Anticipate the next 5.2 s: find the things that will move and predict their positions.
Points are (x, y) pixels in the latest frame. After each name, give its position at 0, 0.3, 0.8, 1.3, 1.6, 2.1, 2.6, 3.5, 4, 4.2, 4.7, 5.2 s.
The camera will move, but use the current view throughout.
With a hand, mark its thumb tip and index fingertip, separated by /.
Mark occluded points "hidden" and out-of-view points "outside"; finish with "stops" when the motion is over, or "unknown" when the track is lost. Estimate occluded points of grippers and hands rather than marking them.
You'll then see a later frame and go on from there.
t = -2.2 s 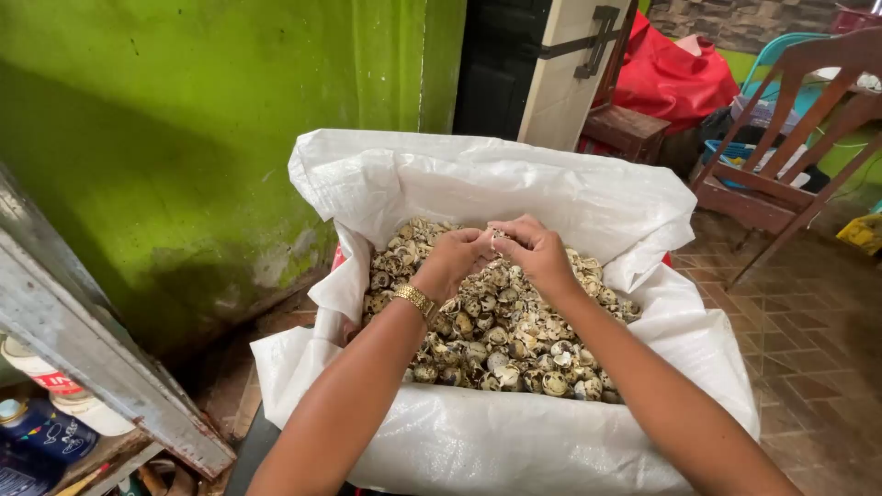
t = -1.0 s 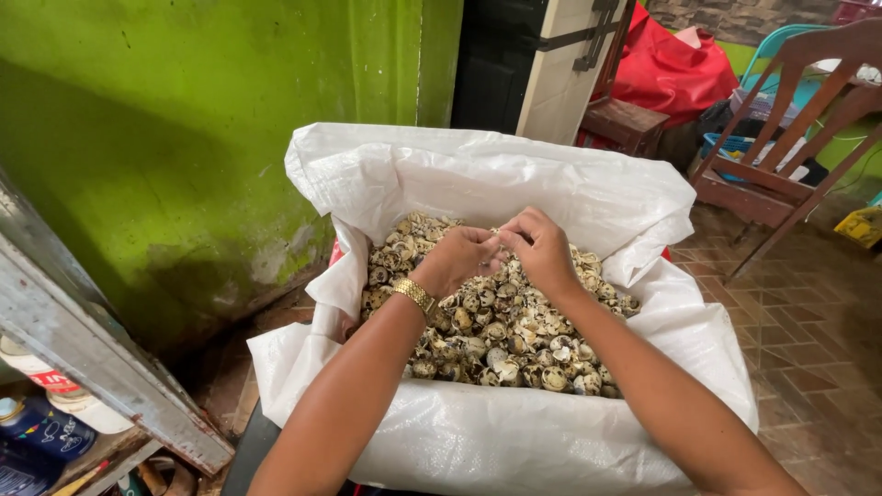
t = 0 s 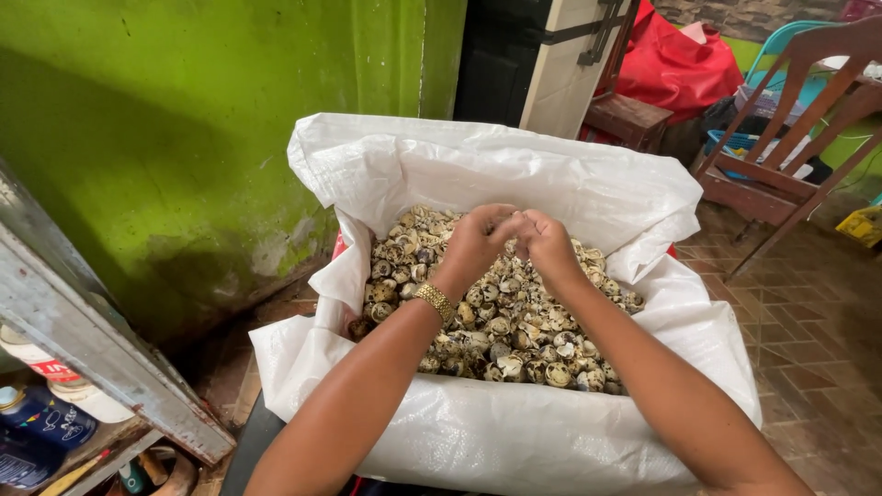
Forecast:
handful of speckled quail eggshells: hidden hidden (510, 280) (515, 231) (506, 233) (513, 227) (521, 225) (511, 227) (506, 234) (498, 234) (497, 229) (499, 238)
left hand: (525, 221)/(519, 219) (500, 215)/(497, 225) (497, 240)/(484, 247) (520, 250)/(517, 234) (510, 227)/(507, 228) (512, 232)/(514, 230) (515, 232)/(522, 218) (496, 237)/(500, 242) (512, 235)/(507, 237) (497, 224)/(492, 239) (500, 217)/(492, 251) (497, 237)/(495, 251)
right hand: (516, 215)/(510, 235) (513, 213)/(503, 230) (505, 299)/(501, 293) (514, 222)/(518, 240) (515, 217)/(507, 232) (519, 214)/(516, 233) (516, 221)/(516, 237) (517, 225)/(508, 237) (517, 226)/(507, 236) (507, 224)/(495, 242) (497, 232)/(499, 231) (507, 234)/(504, 232)

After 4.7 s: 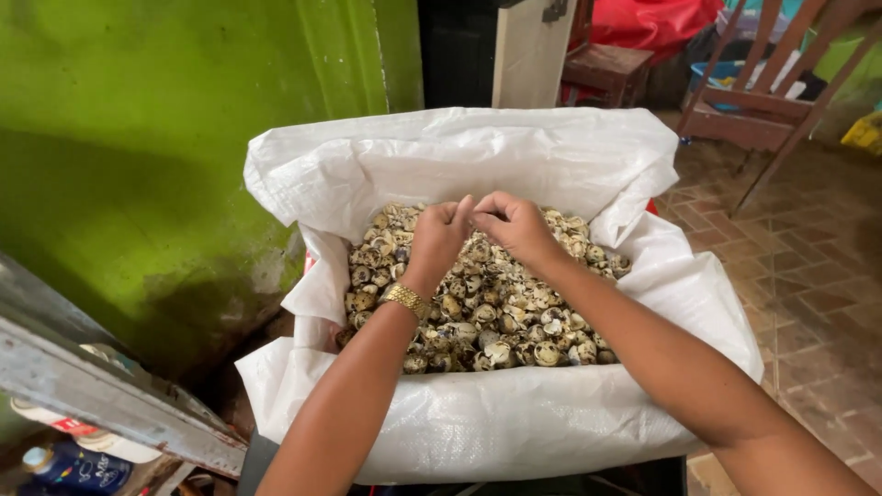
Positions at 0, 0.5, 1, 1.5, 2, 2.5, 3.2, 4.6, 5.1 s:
handful of speckled quail eggshells: hidden hidden hidden hidden hidden hidden (471, 278) (484, 223) (482, 222)
left hand: (473, 203)/(472, 239) (474, 224)/(475, 238) (486, 224)/(473, 217) (487, 227)/(479, 221) (484, 229)/(479, 232) (475, 232)/(474, 232) (458, 214)/(444, 228) (482, 237)/(483, 233) (486, 228)/(482, 222)
right hand: (471, 220)/(473, 218) (482, 220)/(480, 217) (483, 219)/(481, 213) (483, 217)/(485, 229) (489, 218)/(493, 231) (476, 225)/(480, 227) (471, 302)/(469, 290) (484, 221)/(483, 237) (489, 222)/(484, 233)

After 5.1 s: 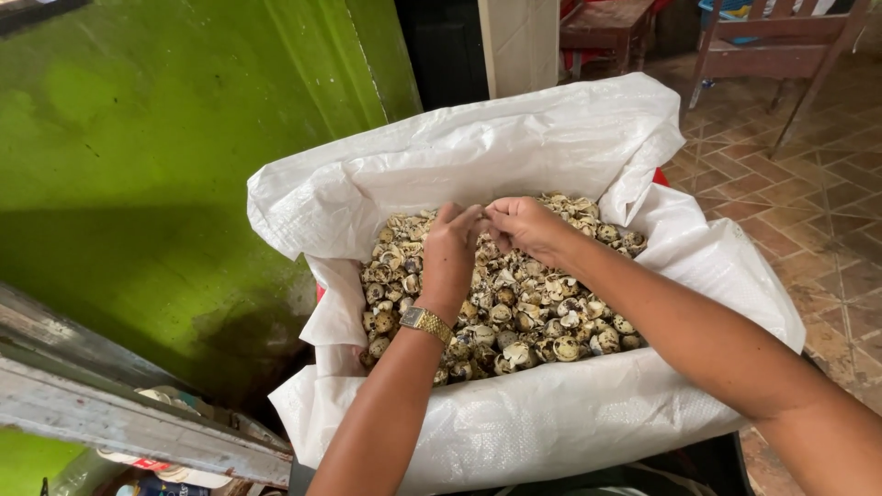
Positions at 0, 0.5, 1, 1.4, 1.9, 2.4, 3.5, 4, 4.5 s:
handful of speckled quail eggshells: hidden hidden hidden hidden (475, 252) (471, 236) (466, 215) stops
left hand: (487, 223)/(482, 217) (468, 212)/(464, 228) (486, 228)/(482, 224) (450, 215)/(447, 232) (465, 259)/(468, 258) (477, 238)/(472, 227) (461, 214)/(465, 224) (496, 237)/(481, 226) (458, 218)/(460, 239)
right hand: (490, 215)/(487, 228) (481, 215)/(478, 234) (486, 219)/(482, 230) (483, 239)/(482, 244) (490, 253)/(486, 252) (488, 244)/(473, 240) (469, 237)/(475, 219) (478, 221)/(483, 228) (470, 233)/(472, 216)

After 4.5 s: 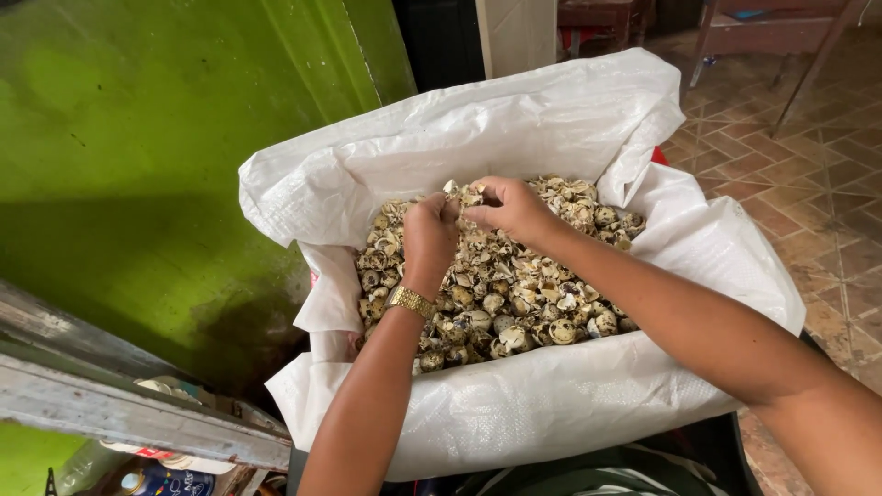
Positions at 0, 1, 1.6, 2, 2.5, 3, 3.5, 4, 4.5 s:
handful of speckled quail eggshells: (462, 198) (476, 201) (475, 210) (476, 198) (442, 201) (431, 207) hidden hidden hidden
handful of speckled quail eggshells: hidden hidden hidden hidden hidden hidden (483, 220) (483, 205) (482, 200)
left hand: (454, 202)/(456, 224) (469, 206)/(478, 227) (464, 216)/(463, 213) (495, 222)/(476, 205) (450, 205)/(442, 225) (433, 211)/(427, 207) (448, 213)/(447, 238) (507, 231)/(479, 200) (495, 219)/(479, 198)
right hand: (466, 218)/(468, 200) (482, 198)/(477, 199) (474, 204)/(472, 219) (472, 194)/(479, 210) (490, 200)/(491, 204) (489, 289)/(473, 270) (490, 241)/(486, 238) (486, 199)/(480, 205) (493, 187)/(482, 186)

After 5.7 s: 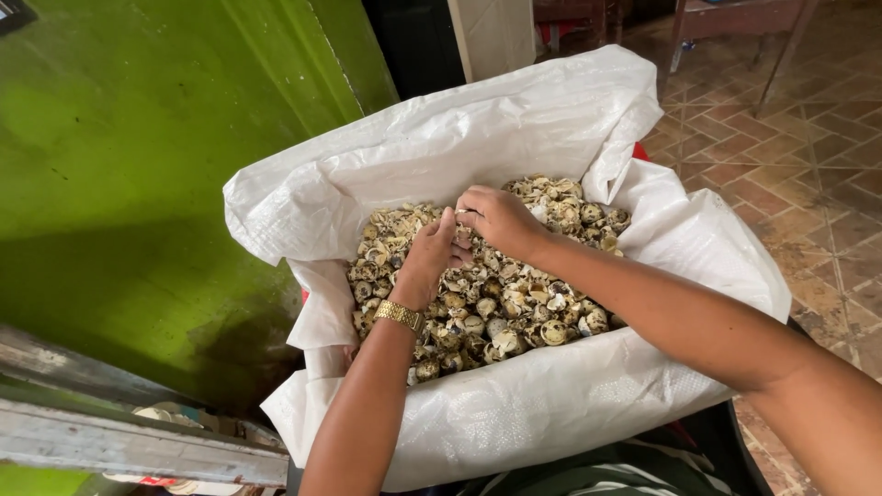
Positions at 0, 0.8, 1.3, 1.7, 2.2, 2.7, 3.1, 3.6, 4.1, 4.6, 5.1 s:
handful of speckled quail eggshells: (459, 220) (452, 223) (451, 211) (457, 216) (458, 222) (453, 214) (458, 208) (450, 203) (456, 218) (455, 207) (453, 214)
left hand: (450, 208)/(469, 230) (441, 204)/(462, 230) (443, 204)/(457, 225) (449, 210)/(465, 224) (445, 204)/(476, 235) (441, 204)/(460, 226) (468, 212)/(463, 224) (448, 208)/(447, 229) (441, 207)/(467, 242) (460, 211)/(457, 237) (445, 198)/(456, 238)
right hand: (454, 219)/(466, 220) (447, 221)/(459, 218) (455, 201)/(467, 224) (460, 217)/(453, 217) (459, 213)/(463, 213) (447, 223)/(462, 224) (461, 207)/(472, 228) (452, 216)/(466, 232) (459, 223)/(456, 217) (461, 197)/(461, 214) (448, 221)/(445, 208)

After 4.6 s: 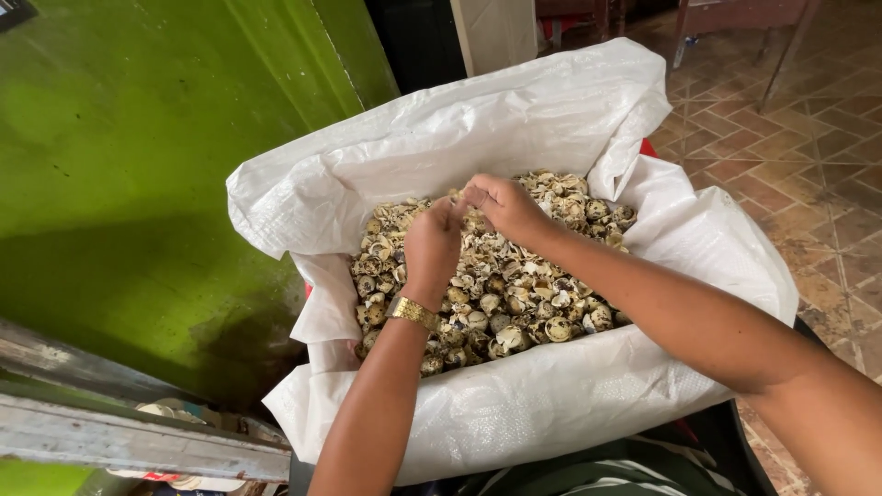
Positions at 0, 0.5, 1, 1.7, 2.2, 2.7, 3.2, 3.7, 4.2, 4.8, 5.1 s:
handful of speckled quail eggshells: hidden hidden hidden hidden (461, 286) (464, 221) (466, 208) (458, 203) (468, 198) (462, 199) (463, 205)
left hand: (464, 205)/(461, 231) (449, 192)/(460, 232) (456, 198)/(454, 234) (428, 248)/(424, 247) (429, 249)/(429, 237) (449, 209)/(450, 212) (473, 211)/(465, 197) (468, 201)/(461, 206) (477, 208)/(466, 189) (464, 198)/(463, 189) (462, 213)/(461, 197)
right hand: (465, 191)/(465, 208) (452, 215)/(449, 202) (458, 196)/(459, 197) (462, 305)/(452, 294) (465, 324)/(454, 304) (466, 216)/(468, 219) (465, 183)/(458, 197) (463, 182)/(457, 216) (471, 181)/(472, 196) (467, 190)/(465, 197) (465, 195)/(461, 218)

